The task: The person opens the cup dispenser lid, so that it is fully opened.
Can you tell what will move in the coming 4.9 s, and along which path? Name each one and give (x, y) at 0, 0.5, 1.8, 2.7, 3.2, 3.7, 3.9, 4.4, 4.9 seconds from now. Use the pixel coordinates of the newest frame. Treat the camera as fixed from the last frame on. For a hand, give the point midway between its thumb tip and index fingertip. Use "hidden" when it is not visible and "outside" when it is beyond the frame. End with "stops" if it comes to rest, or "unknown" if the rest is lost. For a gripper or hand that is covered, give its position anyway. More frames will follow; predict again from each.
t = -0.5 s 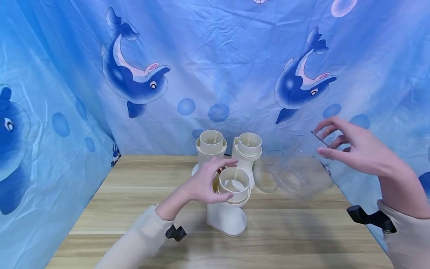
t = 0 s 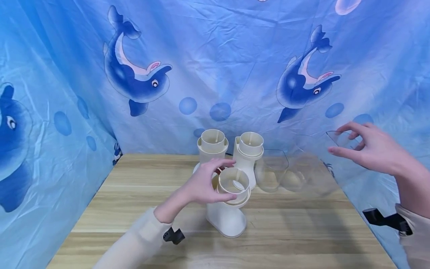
cream plastic cup dispenser base: (229, 202) (228, 202) (223, 204) (221, 202) (220, 203) (208, 191) (197, 183) (176, 165) (177, 157)
clear plastic dispenser lid: (317, 163) (325, 169) (329, 187) (324, 186) (322, 180) (322, 179) (323, 177) stops
left hand: (232, 180) (232, 180) (226, 183) (225, 181) (222, 182) (205, 168) (192, 159) (168, 141) (168, 132)
right hand: (332, 140) (339, 146) (334, 170) (332, 182) (329, 175) (329, 174) (331, 172) (327, 169) (325, 168)

